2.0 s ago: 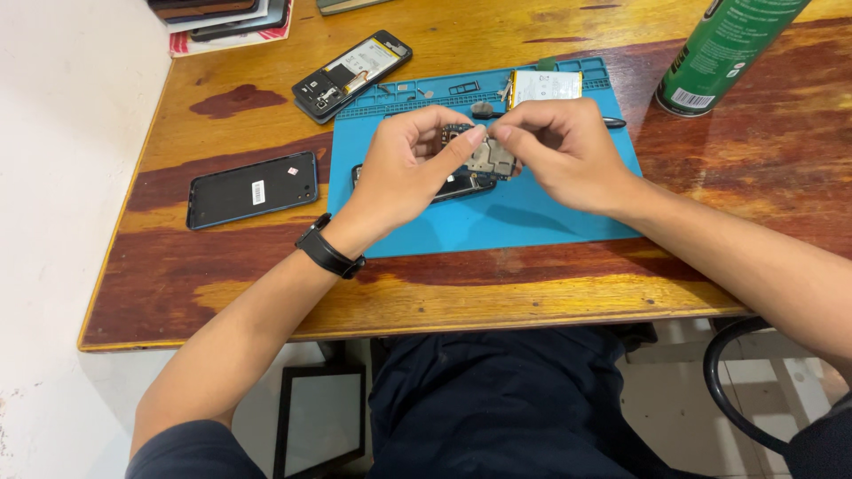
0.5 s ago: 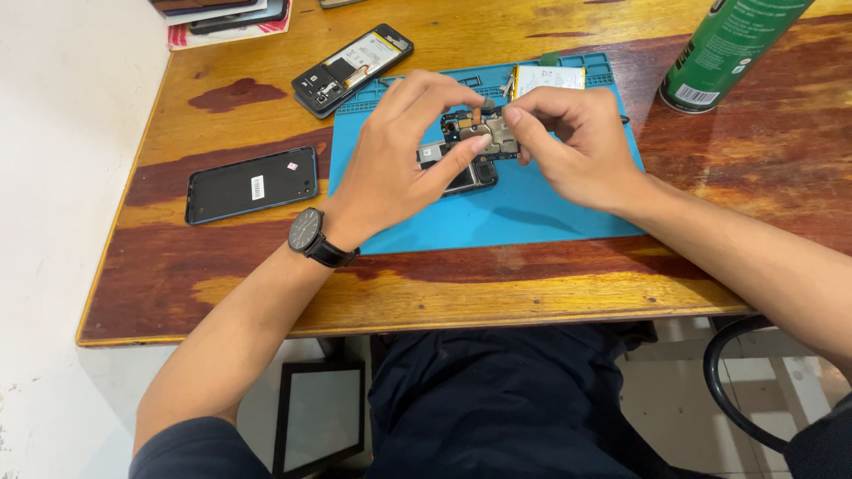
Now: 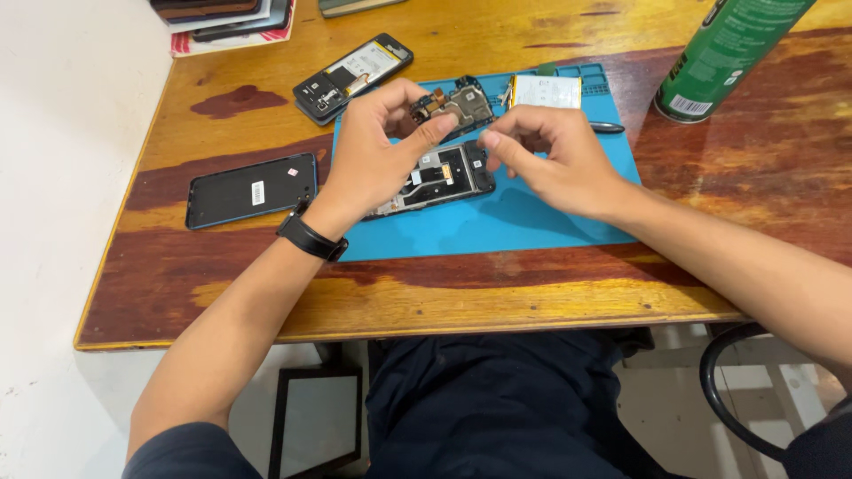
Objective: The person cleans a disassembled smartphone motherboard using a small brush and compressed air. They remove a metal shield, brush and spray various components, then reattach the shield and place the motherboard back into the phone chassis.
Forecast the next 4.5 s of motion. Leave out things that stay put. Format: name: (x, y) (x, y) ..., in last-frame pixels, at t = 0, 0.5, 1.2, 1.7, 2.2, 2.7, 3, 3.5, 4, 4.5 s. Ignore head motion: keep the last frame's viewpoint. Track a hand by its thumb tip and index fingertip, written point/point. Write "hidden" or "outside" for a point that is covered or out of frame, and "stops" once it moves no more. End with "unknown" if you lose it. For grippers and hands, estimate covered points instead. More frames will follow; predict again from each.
smartphone motherboard: (454, 109) (450, 142) (344, 172) (301, 172) (334, 178) (346, 184) (348, 183) stops
open smartphone chassis: (429, 180) (429, 180) (414, 190) (401, 180) (408, 172) stops
left hand: (453, 121)/(442, 120) (433, 141)/(434, 124) (339, 165)/(346, 139) (290, 173)/(297, 140) (328, 175)/(330, 148) (335, 183)/(338, 148) (336, 182)/(338, 150) (344, 193)/(350, 147) (344, 196)/(347, 150) (350, 190)/(346, 150)
right hand: (488, 140)/(487, 149) (477, 148)/(480, 162) (416, 234)/(410, 166) (368, 224)/(349, 154) (375, 215)/(363, 138) (380, 217)/(363, 135) (379, 220)/(359, 136) (378, 219)/(357, 137) (379, 220)/(360, 145) (379, 218)/(363, 144)

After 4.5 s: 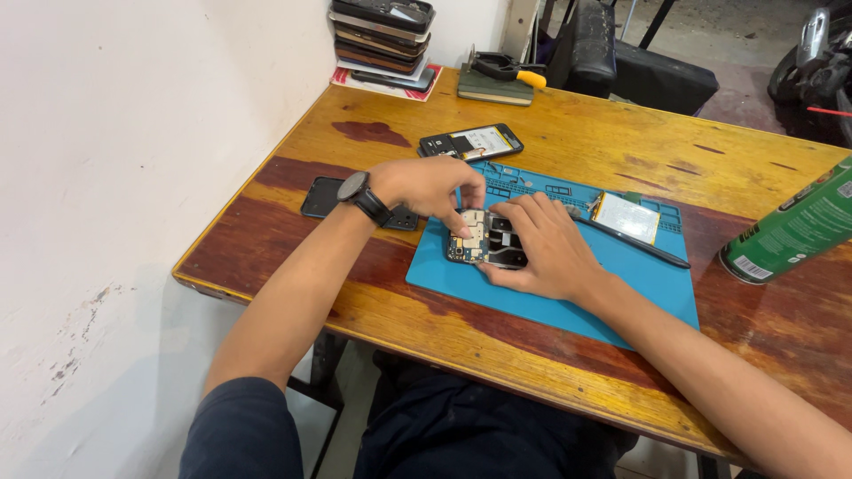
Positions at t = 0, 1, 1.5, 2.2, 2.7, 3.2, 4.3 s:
right hand: (484, 272)/(496, 210) (485, 271)/(489, 231) (486, 272)/(499, 241) (486, 271)/(500, 240) (485, 272)/(500, 239) (484, 271)/(501, 222) (486, 271)/(499, 239)

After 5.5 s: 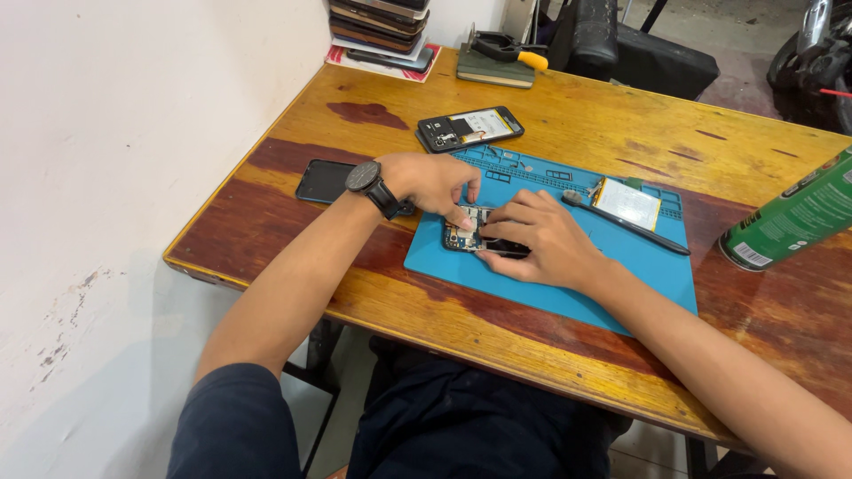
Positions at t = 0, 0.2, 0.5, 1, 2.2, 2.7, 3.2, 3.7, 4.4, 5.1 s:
smartphone motherboard: (462, 228) (463, 227) (462, 229) (464, 229) (464, 231) (464, 233) (467, 232) (482, 211) (509, 203) (532, 231)
open smartphone chassis: (505, 238) (505, 238) (502, 238) (501, 236) (492, 239) (502, 241) (509, 238) (514, 224) (500, 247) (513, 269)
left hand: (468, 231)/(466, 198) (466, 230)/(463, 198) (466, 232)/(466, 200) (467, 232)/(468, 199) (467, 232)/(465, 201) (464, 228)/(470, 202) (468, 238)/(458, 208) (485, 212)/(488, 176) (524, 183)/(536, 192) (540, 221)/(542, 215)
right hand: (484, 259)/(483, 234) (482, 257)/(485, 235) (479, 263)/(483, 239) (476, 266)/(485, 238) (467, 266)/(495, 234) (479, 254)/(492, 224) (476, 263)/(503, 206) (477, 258)/(526, 204) (603, 207)/(592, 209) (575, 264)/(564, 245)

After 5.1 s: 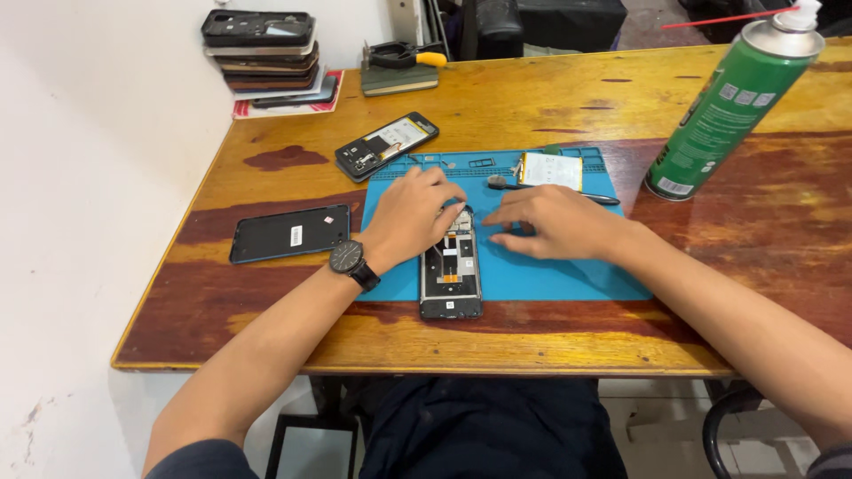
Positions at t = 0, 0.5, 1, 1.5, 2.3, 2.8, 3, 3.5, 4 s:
smartphone motherboard: (457, 221) (456, 220) (458, 225) (454, 221) (450, 219) (447, 218) (446, 219) (438, 204) (467, 193)
open smartphone chassis: (450, 262) (446, 260) (446, 259) (447, 261) (447, 261) (448, 260) (449, 262) (447, 253) (503, 226)
left hand: (460, 210)/(461, 202) (455, 212)/(461, 202) (458, 225)/(457, 212) (458, 222)/(462, 214) (457, 226)/(452, 223) (460, 233)/(439, 213) (459, 234)/(439, 207) (454, 216)/(456, 195) (484, 194)/(481, 182)
right hand: (500, 242)/(487, 226) (492, 247)/(475, 229) (486, 243)/(475, 223) (499, 240)/(478, 223) (500, 237)/(471, 221) (497, 236)/(470, 217) (497, 237)/(469, 219) (485, 234)/(460, 195) (503, 191)/(493, 180)

